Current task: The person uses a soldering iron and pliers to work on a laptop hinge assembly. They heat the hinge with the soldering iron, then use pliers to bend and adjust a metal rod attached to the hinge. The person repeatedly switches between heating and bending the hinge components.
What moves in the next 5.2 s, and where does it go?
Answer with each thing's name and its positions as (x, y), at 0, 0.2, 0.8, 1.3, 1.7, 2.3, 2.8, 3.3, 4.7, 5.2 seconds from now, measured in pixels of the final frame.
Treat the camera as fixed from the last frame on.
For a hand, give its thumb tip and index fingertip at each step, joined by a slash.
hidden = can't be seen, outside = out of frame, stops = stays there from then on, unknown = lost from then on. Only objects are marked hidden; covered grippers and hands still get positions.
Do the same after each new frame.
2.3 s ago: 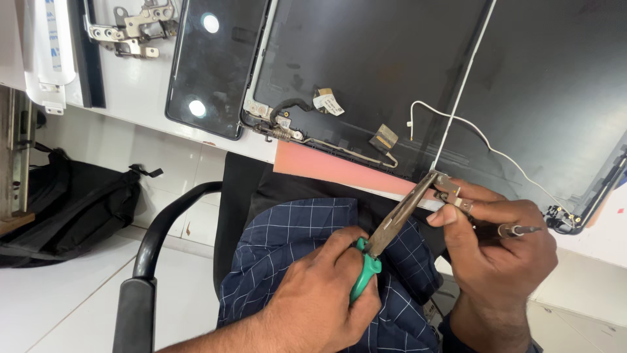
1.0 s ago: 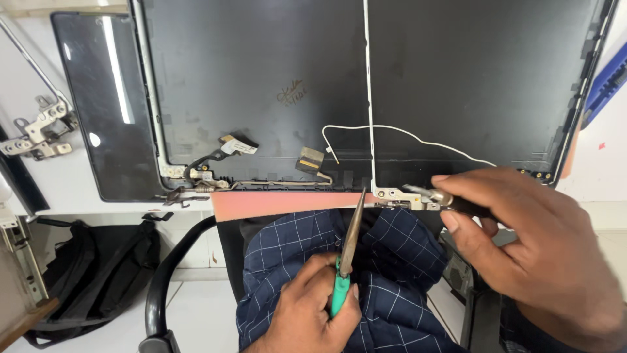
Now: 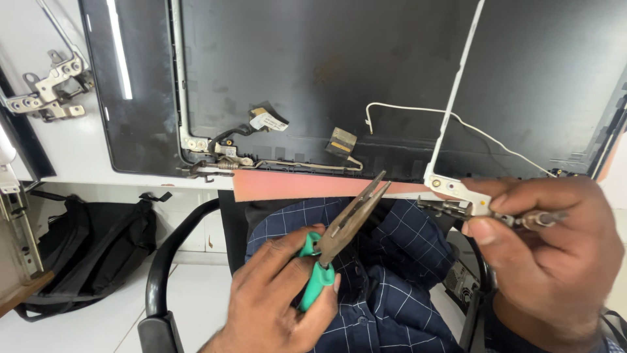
green-handled needle-nose pliers: (333, 243) (336, 242) (388, 189) (348, 161) (404, 167) (429, 183) (437, 196) (348, 164) (347, 217) (337, 70)
metal laptop hinge with long rod: (439, 149) (442, 151) (416, 201) (392, 156) (434, 172) (447, 181) (460, 195) (445, 261) (426, 269) outside
black screwdriver with red cap: (524, 221) (541, 230) (506, 251) (503, 244) (550, 286) (552, 321) (555, 333) outside (527, 343) outside
left hand: (331, 284)/(322, 264) (328, 287)/(321, 266) (397, 270)/(388, 235) (387, 244)/(378, 224) (415, 267)/(420, 241) (422, 292)/(427, 267) (434, 311)/(430, 289) (371, 274)/(380, 242) (349, 300)/(364, 280) (315, 162)/(307, 142)
right hand: (484, 217)/(514, 200) (491, 220)/(519, 205) (456, 238)/(482, 218) (456, 236)/(480, 217) (492, 270)/(510, 252) (487, 294)/(512, 277) (491, 301)/(516, 290) (474, 286)/(510, 314) (488, 293)/(497, 298) (598, 275)/outside

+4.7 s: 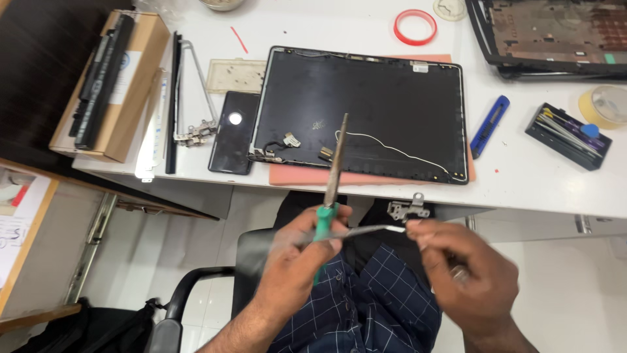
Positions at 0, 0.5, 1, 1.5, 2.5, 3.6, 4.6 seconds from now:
green-handled needle-nose pliers: (331, 194) (324, 117) (326, 24) (330, 17) (301, 44) stops
metal laptop hinge with long rod: (382, 227) (452, 144) (444, 140) (407, 137) (395, 124) (375, 157) (416, 207)
black screwdriver with red cap: (458, 273) (525, 232) (520, 219) (495, 214) (465, 218) (420, 232) (399, 239)
left hand: (333, 245)/(343, 236) (313, 156)/(309, 146) (322, 43)/(314, 37) (327, 46)/(321, 28) (383, 220)/(405, 154) (365, 222)/(377, 221) (360, 253)/(366, 242)
right hand: (426, 243)/(426, 236) (476, 211)/(487, 207) (472, 204)/(475, 199) (455, 205)/(455, 197) (419, 218)/(421, 211) (437, 231)/(432, 216) (517, 223)/(522, 215)

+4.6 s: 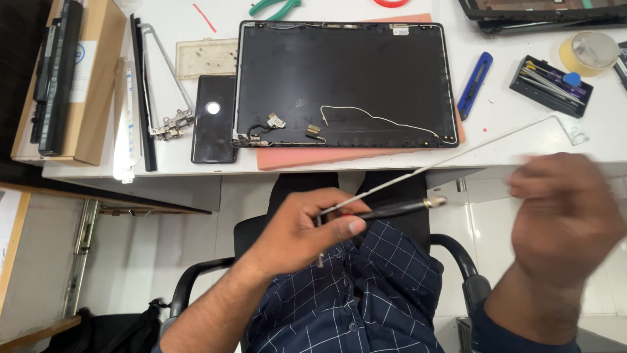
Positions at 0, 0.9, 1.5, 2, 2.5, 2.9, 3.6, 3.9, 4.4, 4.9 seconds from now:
metal laptop hinge with long rod: (411, 175) (406, 212) (412, 202) (415, 183) (423, 194) (425, 184) (432, 201) (355, 138) (302, 152) (307, 163)
black screwdriver with red cap: (397, 209) (381, 216) (400, 217) (395, 210) (401, 216) (401, 203) (441, 185) (454, 179) (427, 177) (423, 189)
left hand: (360, 228)/(365, 216) (339, 225)/(344, 216) (359, 222)/(370, 219) (355, 218)/(371, 217) (361, 222)/(377, 221) (371, 222)/(378, 210) (380, 231)/(382, 211) (345, 191)/(358, 206) (329, 192)/(337, 177) (332, 199)/(346, 184)
right hand: (513, 178)/(517, 169) (438, 224)/(420, 204) (457, 260)/(457, 247) (508, 211)/(550, 166) (475, 213)/(503, 171) (429, 195)/(422, 184) (475, 167)/(453, 163) (475, 156)/(464, 161) (425, 186)/(431, 173) (411, 215)/(424, 161)

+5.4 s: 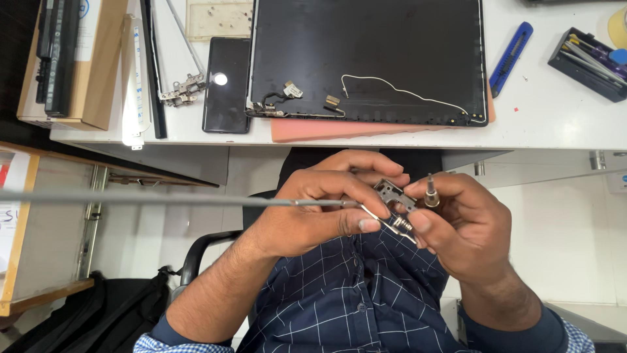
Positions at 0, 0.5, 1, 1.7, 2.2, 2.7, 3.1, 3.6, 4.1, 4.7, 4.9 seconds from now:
metal laptop hinge with long rod: (313, 203) (314, 200) (308, 201) (324, 172) (385, 166) (370, 156) (379, 154) (395, 163) (401, 171) (397, 168) (401, 172)
black screwdriver with red cap: (431, 198) (429, 208) (412, 207) (427, 194) (422, 193) (411, 191) (410, 189) (406, 190) (408, 193) (403, 189) (402, 191)
left hand: (372, 224)/(380, 214) (370, 203)/(387, 156) (381, 219)/(393, 158) (369, 206)/(388, 198) (369, 210)/(370, 194) (354, 181)/(364, 173) (357, 186)/(365, 176) (362, 188)/(368, 178) (364, 191)/(370, 179) (360, 188)/(366, 174) (361, 187)/(368, 175)
right hand: (420, 213)/(417, 187) (402, 207)/(413, 189) (386, 214)/(391, 191) (427, 203)/(431, 180) (429, 205)/(422, 182) (419, 201)/(415, 180) (421, 196)/(414, 183) (428, 195)/(410, 184) (425, 203)/(415, 190) (428, 191)/(410, 184) (422, 194)/(408, 188)

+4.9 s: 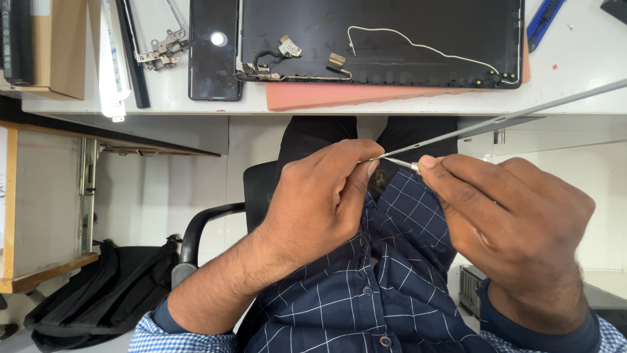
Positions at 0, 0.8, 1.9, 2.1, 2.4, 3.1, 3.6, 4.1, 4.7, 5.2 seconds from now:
metal laptop hinge with long rod: (416, 146) (419, 150) (422, 157) (421, 158) (420, 156) (353, 151) (335, 154) (321, 152) (314, 172) (318, 179)
black screwdriver with red cap: (416, 168) (417, 169) (424, 174) (423, 174) (427, 172) (442, 196) (409, 203) (401, 193) (402, 207) (408, 214)
left hand: (369, 164)/(378, 149) (373, 169)/(381, 155) (375, 175)/(385, 159) (376, 176)/(386, 160) (374, 177)/(382, 161) (353, 183)/(368, 180) (331, 172)/(351, 180) (343, 176)/(357, 168) (350, 189)/(357, 180) (361, 201)/(368, 182)
right hand: (440, 171)/(424, 165) (445, 172)/(424, 165) (435, 194)/(430, 167) (436, 192)/(429, 166) (440, 190)/(436, 170) (435, 208)/(443, 180) (415, 219)/(423, 191) (427, 212)/(416, 185) (421, 227)/(418, 197) (424, 234)/(428, 202)

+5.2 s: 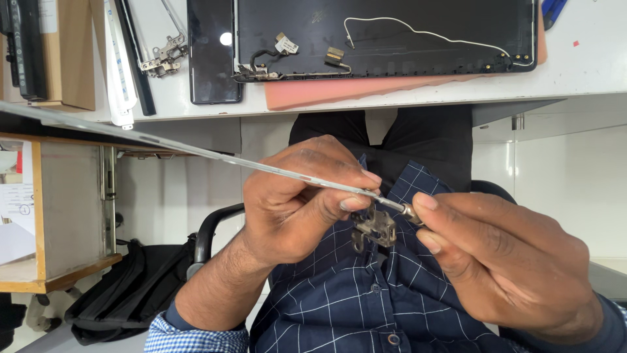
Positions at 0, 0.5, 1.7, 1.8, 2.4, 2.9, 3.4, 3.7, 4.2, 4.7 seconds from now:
metal laptop hinge with long rod: (313, 180) (317, 175) (317, 169) (317, 169) (323, 166) (322, 165) (361, 150) (406, 168) (428, 172) (433, 177)
black screwdriver with red cap: (410, 212) (416, 211) (403, 201) (404, 202) (417, 206) (420, 205) (484, 180) (474, 178) (477, 184) (479, 190)
left hand: (358, 201)/(365, 181) (363, 200)/(366, 186) (356, 194)/(360, 181) (356, 192)/(359, 182) (361, 191)/(363, 176) (361, 195)/(362, 180) (367, 193)/(380, 178) (389, 214)/(408, 193) (400, 216)/(414, 198) (407, 221)/(413, 205)
right hand: (428, 231)/(430, 199) (430, 232)/(434, 199) (421, 219)/(417, 192) (420, 216)/(420, 192) (432, 225)/(422, 190) (437, 219)/(419, 190) (483, 201)/(481, 155) (460, 196)/(450, 164) (446, 208)/(448, 186) (441, 212)/(447, 193)

